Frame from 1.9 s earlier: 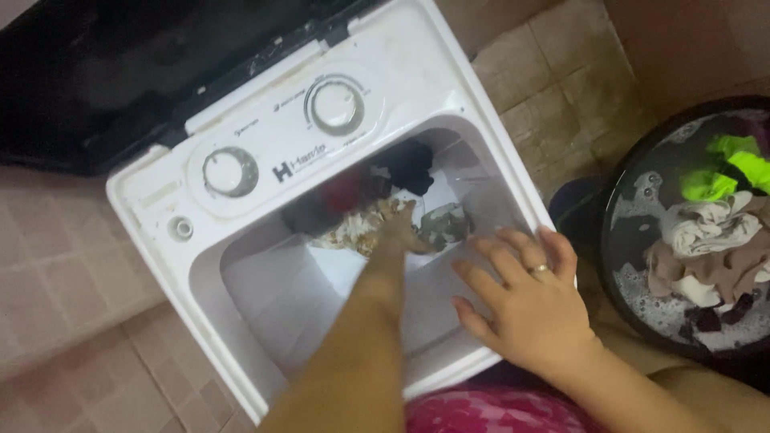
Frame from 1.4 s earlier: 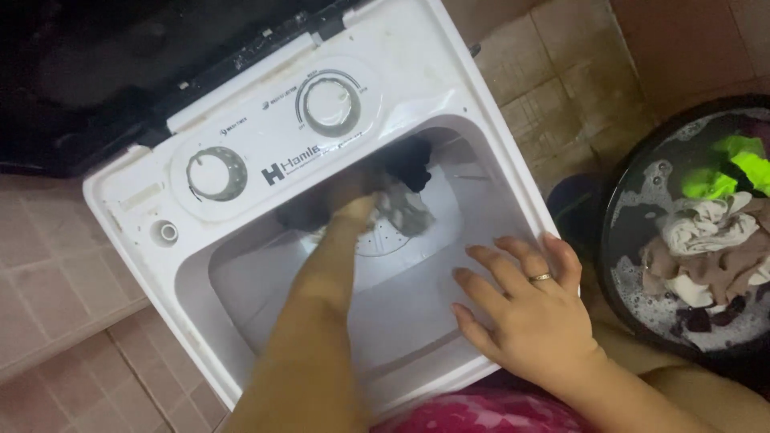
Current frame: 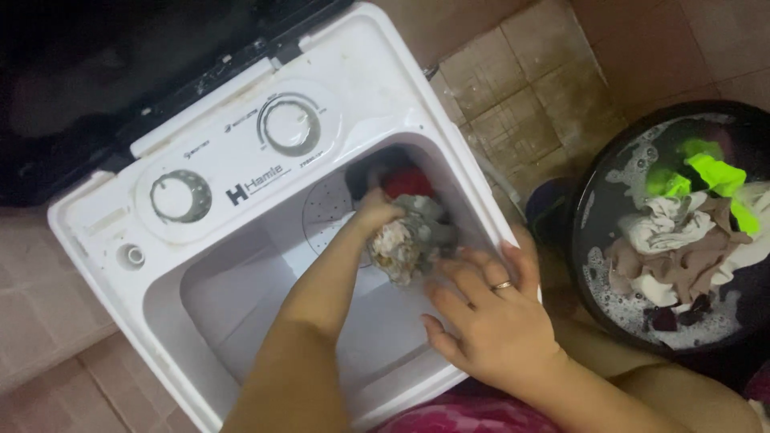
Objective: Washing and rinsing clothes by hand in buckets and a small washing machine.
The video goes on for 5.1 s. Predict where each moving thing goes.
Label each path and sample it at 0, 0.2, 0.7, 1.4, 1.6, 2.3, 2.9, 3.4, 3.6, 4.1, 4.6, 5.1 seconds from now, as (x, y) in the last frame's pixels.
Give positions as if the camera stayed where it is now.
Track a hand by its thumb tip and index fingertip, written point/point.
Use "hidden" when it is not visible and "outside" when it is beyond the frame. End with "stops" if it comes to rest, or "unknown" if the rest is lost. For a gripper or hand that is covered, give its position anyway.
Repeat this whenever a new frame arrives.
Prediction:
red garment: (407, 184) (400, 188) (413, 219) hidden hidden outside outside outside outside outside stops
light grey garment: (425, 220) (417, 225) (411, 229) (414, 388) (599, 397) outside (653, 297) (585, 261) (571, 262) (641, 259) (644, 266) (581, 270)
white and brown patterned garment: (395, 249) (386, 245) (384, 274) hidden hidden outside outside hidden hidden hidden hidden hidden
navy garment: (373, 172) (376, 174) (386, 183) hidden hidden hidden (763, 236) stops
left hand: (402, 215)/(392, 177) (387, 213)/(366, 181) (394, 218)/(381, 204) (340, 362)/(382, 249) unknown
right hand: (429, 323)/(433, 289) (428, 323)/(429, 291) (414, 317)/(418, 291) (535, 342)/(591, 279) (590, 332)/(655, 281) outside (664, 312)/(732, 299) (570, 288)/(595, 251) (556, 279)/(574, 271) (708, 307)/(707, 304) (694, 301)/(708, 299) (589, 272)/(612, 270)

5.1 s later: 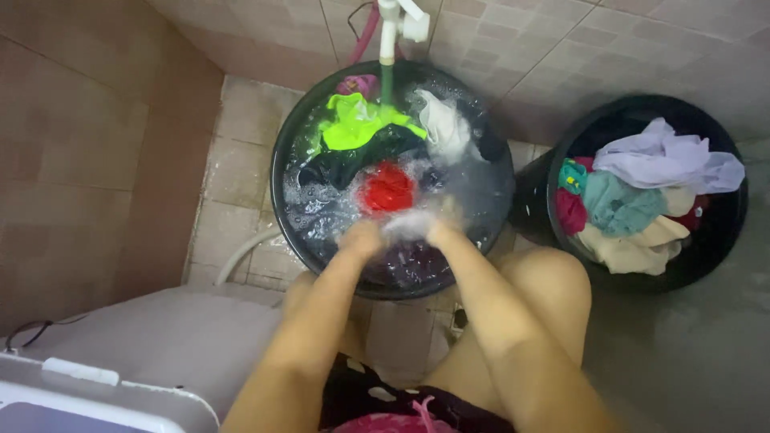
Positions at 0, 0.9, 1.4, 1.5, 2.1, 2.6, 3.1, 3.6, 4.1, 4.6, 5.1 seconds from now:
light grey garment: (407, 225) (388, 208) (365, 218) (373, 214) (394, 225) (413, 222) (411, 203) (437, 246) (400, 216) (637, 203) (656, 206)
blue-grey striped garment: (462, 201) (462, 201) (462, 201) (462, 201) (462, 201) (462, 201) (462, 201) (462, 201) (462, 201) (462, 201) (401, 241)
left hand: (392, 238)/(378, 226) (379, 233)/(365, 218) (387, 200)/(388, 200) (386, 192)/(390, 193) (371, 227)/(368, 225) (395, 227)/(389, 214) (416, 240)/(401, 191) (447, 251)/(453, 207) (379, 190)/(386, 190) (356, 213)/(369, 202) (365, 226)/(366, 219)
right hand: (416, 219)/(430, 200) (406, 212)/(413, 199) (352, 245)/(347, 228) (368, 231)/(387, 221) (411, 221)/(413, 202) (420, 245)/(428, 183) (407, 210)/(411, 189) (447, 175)/(401, 181) (403, 193)/(408, 195) (678, 165)/(732, 156) (411, 229)/(419, 219)

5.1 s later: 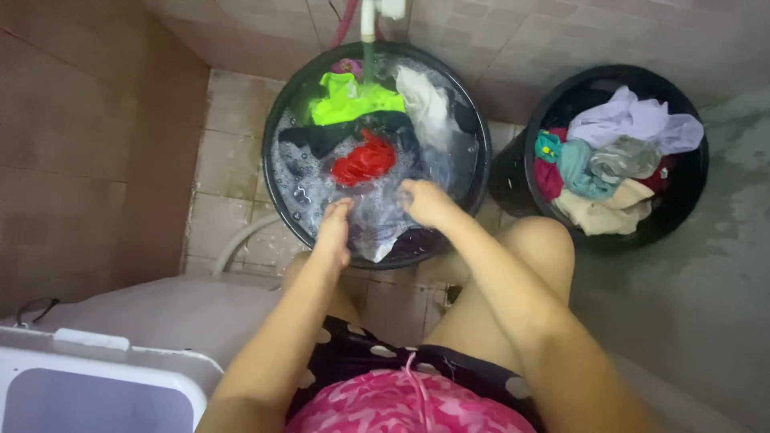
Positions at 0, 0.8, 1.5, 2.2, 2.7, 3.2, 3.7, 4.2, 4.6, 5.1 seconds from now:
white and brown patterned garment: hidden hidden hidden hidden hidden hidden (410, 203) (407, 220) (369, 240) (387, 186)
blue-grey striped garment: (385, 210) (391, 198) (373, 188) (393, 185) (414, 208) (400, 175) (586, 165) (613, 152) stops
left hand: (351, 205)/(352, 199) (382, 227)/(376, 211) (349, 160)/(374, 161) (396, 225)/(372, 180) (413, 214)/(422, 176) (394, 156)/(403, 166) (384, 205)/(382, 197) (398, 209)/(402, 211) (356, 189)/(373, 193) (394, 220)/(370, 178)
right hand: (397, 205)/(405, 195) (418, 195)/(412, 192) (381, 209)/(403, 202) (422, 182)/(430, 170) (444, 152)/(409, 159) (359, 233)/(367, 228) (650, 145)/(648, 143) (425, 214)/(416, 174) (357, 233)/(362, 237) (403, 190)/(406, 174)

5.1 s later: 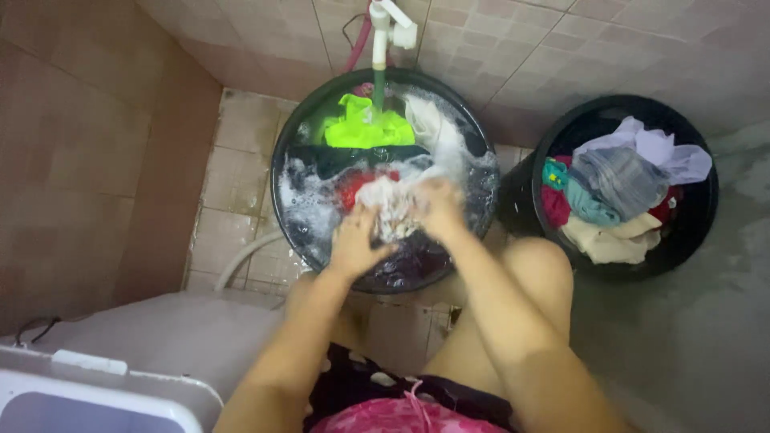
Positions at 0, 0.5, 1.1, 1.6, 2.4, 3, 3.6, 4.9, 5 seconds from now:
white and brown patterned garment: (392, 207) (392, 212) (407, 207) (386, 202) (622, 186) (612, 230) stops
dark maroon garment: hidden hidden hidden hidden (400, 245) (382, 225) (394, 190) (433, 224) (414, 203)
left hand: (398, 241)/(375, 199) (402, 247)/(373, 196) (395, 206)/(393, 175) (406, 160)/(414, 172) (401, 232)/(393, 218) (358, 211)/(359, 203) (379, 187)/(387, 184) (426, 233)/(434, 211) (396, 200)/(406, 191)
right hand: (408, 211)/(412, 195) (397, 211)/(396, 189) (432, 171)/(406, 173) (375, 234)/(384, 225) (682, 189)/(655, 183) (408, 243)/(409, 199) (390, 210)/(395, 200) (438, 173)/(430, 178) (433, 162)/(418, 175)

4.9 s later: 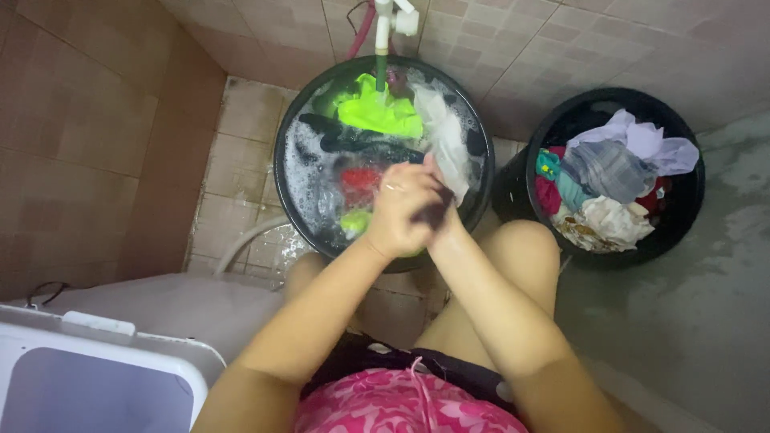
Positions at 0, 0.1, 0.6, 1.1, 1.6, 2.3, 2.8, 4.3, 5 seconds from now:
dark maroon garment: (433, 207) (415, 189) (442, 197) (696, 157) (660, 184) stops
navy garment: (363, 144) (363, 144) (363, 144) (363, 144) (379, 146) (387, 192) (380, 175) (443, 148) (406, 176)
grey garment with neon yellow band: (355, 223) (355, 223) (355, 223) (355, 223) (388, 224) (393, 231) (397, 236) stops
left hand: (426, 217)/(434, 195) (397, 186)/(407, 177) (423, 188)/(438, 179) (388, 196)/(393, 194) (357, 221)/(361, 217) (391, 141)/(411, 146) (382, 218)/(370, 189) (396, 175)/(391, 149) (412, 170)/(404, 150)
right hand: (438, 162)/(430, 167) (433, 151)/(418, 164) (439, 184)/(452, 193) (740, 172)/(699, 164) (410, 167)/(419, 144) (385, 205)/(390, 185) (413, 198)/(405, 185) (513, 147)/(501, 153) (452, 144)/(413, 155)

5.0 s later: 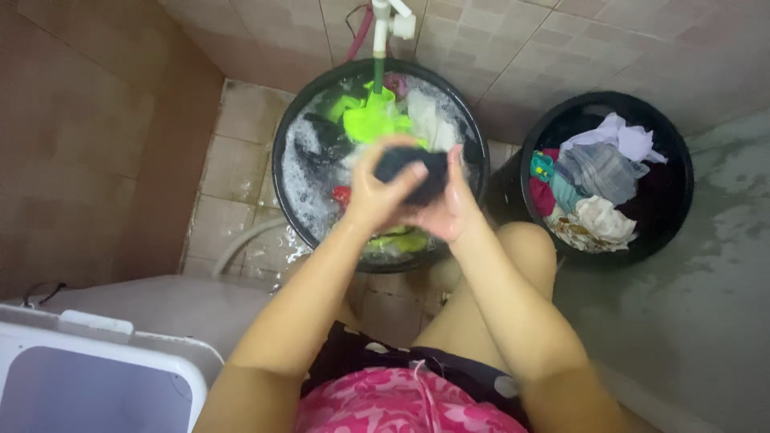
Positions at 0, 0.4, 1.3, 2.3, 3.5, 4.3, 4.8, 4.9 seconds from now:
navy garment: (411, 172) (413, 162) (681, 154) (654, 169) stops
grey garment with neon yellow band: (397, 243) (397, 243) (397, 243) (390, 180) (403, 176) (386, 187) (381, 201) (381, 192)
left hand: (415, 166)/(408, 146) (396, 134)/(408, 138) (351, 190)/(332, 165) (352, 183)/(343, 178) (377, 181)/(368, 178) (370, 162)/(377, 165) (385, 210)/(360, 187) (389, 199)/(365, 181)
right hand: (455, 141)/(415, 151) (401, 154)/(408, 151) (696, 160)/(707, 175) (412, 163)/(397, 154) (425, 164)/(442, 139) (396, 176)/(400, 172) (400, 200)/(401, 191) (388, 197)/(389, 178)

